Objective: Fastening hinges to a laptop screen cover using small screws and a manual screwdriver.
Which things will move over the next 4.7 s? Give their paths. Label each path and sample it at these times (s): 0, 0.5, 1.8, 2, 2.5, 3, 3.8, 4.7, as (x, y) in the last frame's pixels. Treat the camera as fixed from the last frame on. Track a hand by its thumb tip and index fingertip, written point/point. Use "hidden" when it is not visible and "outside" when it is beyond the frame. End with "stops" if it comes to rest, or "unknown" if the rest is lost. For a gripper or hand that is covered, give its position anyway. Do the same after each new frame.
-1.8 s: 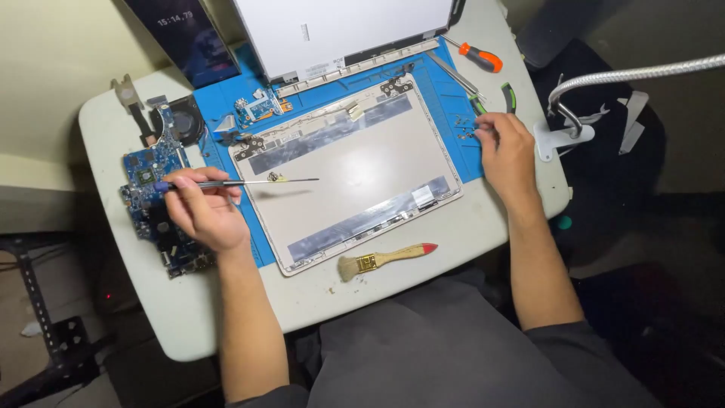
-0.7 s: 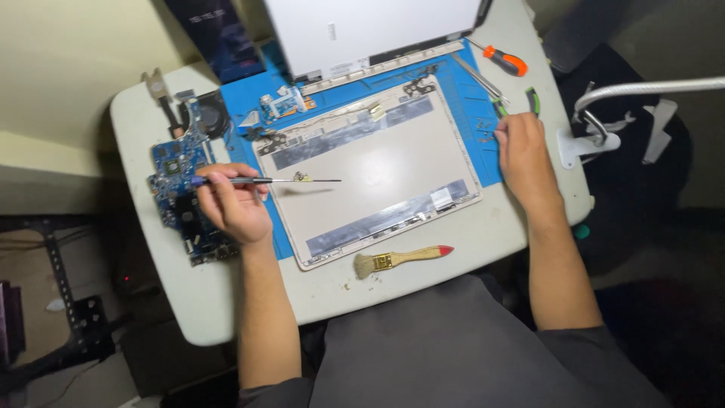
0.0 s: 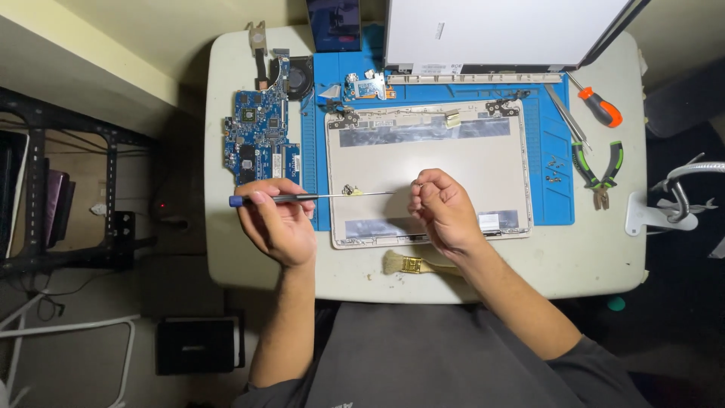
thin black screwdriver with blue cap: (308, 197) (333, 210) (358, 219) (355, 214) (291, 144) (320, 91) (333, 83) (349, 81)
tiny metal screw: (413, 185) (410, 196) (411, 175) (407, 172) (341, 149) hidden hidden hidden
left hand: (251, 194)/(272, 195) (279, 215)/(298, 215) (361, 227)/(359, 226) (355, 219)/(353, 220) (284, 141)/(284, 140) (326, 88)/(323, 88) (338, 83)/(334, 81) (341, 88)/(346, 72)
right hand: (423, 185)/(419, 181) (431, 188)/(420, 187) (419, 172)/(408, 170) (416, 165)/(402, 166) (378, 192)/(378, 160) (351, 161)/(353, 116) (351, 161)/(355, 116) (352, 74)/(341, 51)

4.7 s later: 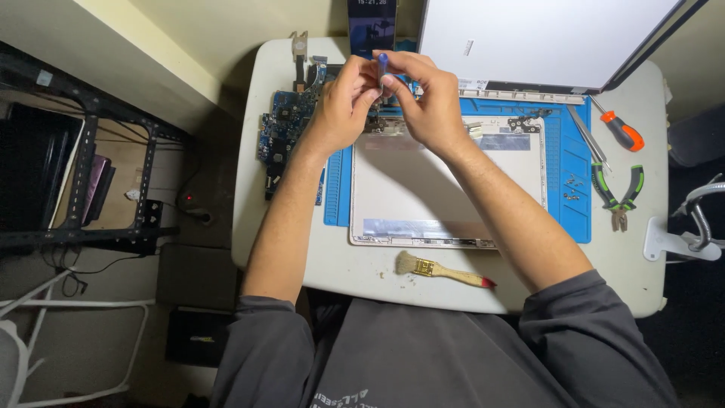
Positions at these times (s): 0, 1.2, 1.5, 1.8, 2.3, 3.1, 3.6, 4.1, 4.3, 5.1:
thin black screwdriver with blue cap: (382, 84) (382, 87) (378, 87) (377, 86) (382, 87) (375, 82) (376, 84) (339, 134) (343, 144) (339, 150)
left hand: (374, 91)/(380, 76) (386, 86)/(387, 89) (389, 88)/(378, 90) (381, 87)/(386, 85) (380, 90)/(385, 93) (378, 86)/(379, 95) (379, 86)/(380, 97) (325, 124)/(328, 122) (328, 132)/(329, 130) (319, 137)/(321, 136)
right hand: (385, 78)/(378, 56) (382, 76)/(365, 51) (359, 83)/(377, 68) (380, 73)/(365, 59) (373, 80)/(386, 65) (366, 77)/(366, 66) (365, 80)/(372, 66) (525, 166)/(520, 161) (590, 179)/(594, 172) (581, 193)/(581, 194)

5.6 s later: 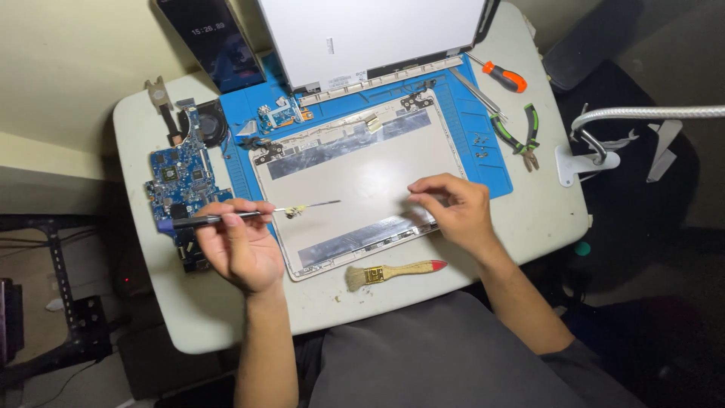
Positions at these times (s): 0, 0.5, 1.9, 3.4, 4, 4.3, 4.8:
thin black screwdriver with blue cap: (252, 213) (300, 234) (203, 192) (228, 132) (223, 138) stops
tiny metal screw: (409, 192) (388, 216) (259, 187) hidden hidden hidden hidden
left hand: (222, 216)/(225, 211) (274, 237)/(277, 231) (193, 185)/(197, 183) (224, 142)/(234, 134) (232, 140)/(238, 132) (246, 140)/(229, 142) (250, 141)/(225, 143)
right hand: (409, 195)/(415, 190) (384, 218)/(398, 210) (355, 222)/(356, 190) (242, 159)/(212, 107) (197, 145)/(174, 107) (189, 149)/(219, 121) (198, 149)/(211, 129)

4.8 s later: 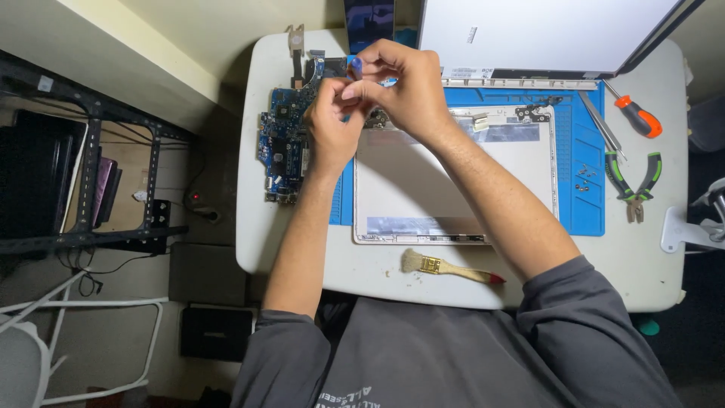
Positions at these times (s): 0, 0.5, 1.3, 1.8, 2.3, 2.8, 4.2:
thin black screwdriver with blue cap: (359, 88) (362, 84) (356, 95) (326, 130) (320, 134) (336, 167) (384, 209)
tiny metal screw: hidden hidden hidden hidden (593, 188) (482, 196) (439, 199)
left hand: (373, 99)/(354, 94) (365, 88)/(360, 92) (357, 101)/(364, 100) (321, 123)/(322, 118) (310, 127)/(313, 123) (319, 164)/(315, 159) (382, 212)/(384, 212)
right hand: (337, 90)/(356, 76) (359, 78)/(340, 48) (358, 119)/(381, 45) (600, 180)/(602, 175) (595, 189)/(612, 187) (487, 204)/(501, 204) (448, 199)/(454, 199)

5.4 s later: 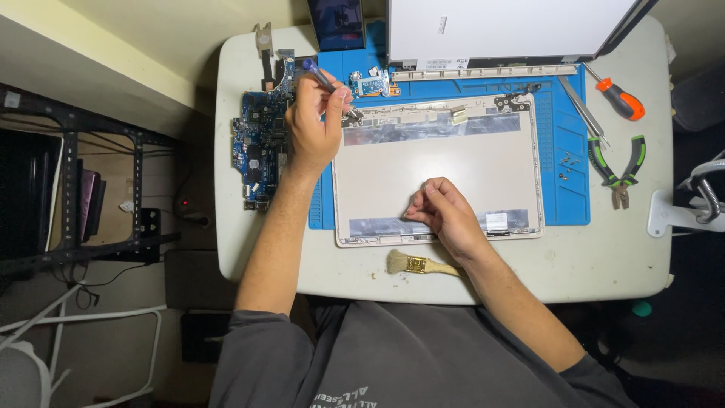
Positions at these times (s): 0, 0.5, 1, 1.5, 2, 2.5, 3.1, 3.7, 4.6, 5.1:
thin black screwdriver with blue cap: (334, 91) (352, 82) (352, 84) (350, 81) (356, 82) (354, 82) (356, 84) (348, 88) stops
left hand: (337, 91)/(335, 84) (344, 87)/(362, 79) (347, 91)/(358, 65) (350, 87)/(352, 88) (345, 91)/(353, 91) (343, 89)/(356, 84) (345, 88)/(361, 79) (340, 94)/(350, 77) (345, 84)/(350, 87) (346, 83)/(350, 91)
right hand: (428, 187)/(426, 196) (411, 178)/(411, 174) (349, 77)/(328, 52) (335, 81)/(331, 41) (336, 86)/(346, 41) (337, 79)/(342, 42) (349, 75)/(333, 52) (332, 80)/(342, 64) (342, 74)/(328, 47) (330, 75)/(347, 62)

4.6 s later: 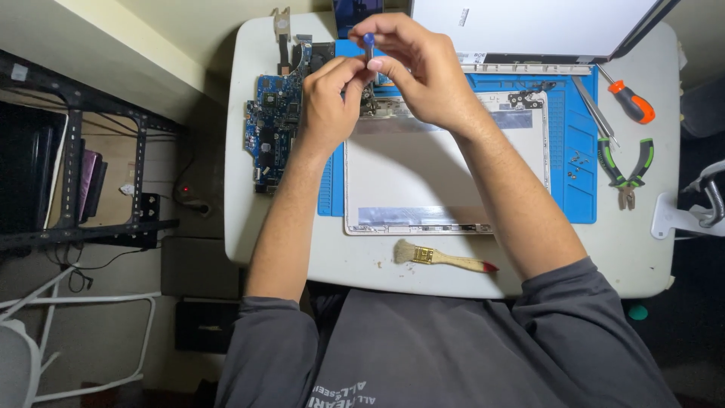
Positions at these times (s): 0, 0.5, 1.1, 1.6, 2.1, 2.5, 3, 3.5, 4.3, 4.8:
thin black screwdriver with blue cap: (370, 68) (371, 72) (376, 68) (375, 71) (381, 84) (418, 175) (427, 182) stops
orange and black screwdriver: (625, 96) (625, 96) (625, 96) (625, 96) (625, 96) (625, 96) (635, 97) (547, 121) (370, 79) (370, 79)
left hand: (367, 70)/(372, 73) (368, 69)/(371, 78) (375, 67)/(380, 67) (375, 73)/(380, 71) (381, 94)/(387, 100) (439, 183)/(447, 167) (449, 191)/(453, 171) (448, 174)/(445, 147) (368, 94)/(366, 58) (372, 95)/(369, 63)
right hand: (370, 57)/(359, 29) (356, 59)/(374, 46) (377, 54)/(358, 31) (366, 58)/(379, 65) (386, 87)/(392, 39) (623, 80)/(633, 69) (638, 119)/(639, 95) (529, 126)/(579, 101) (369, 75)/(367, 64) (376, 74)/(369, 57)

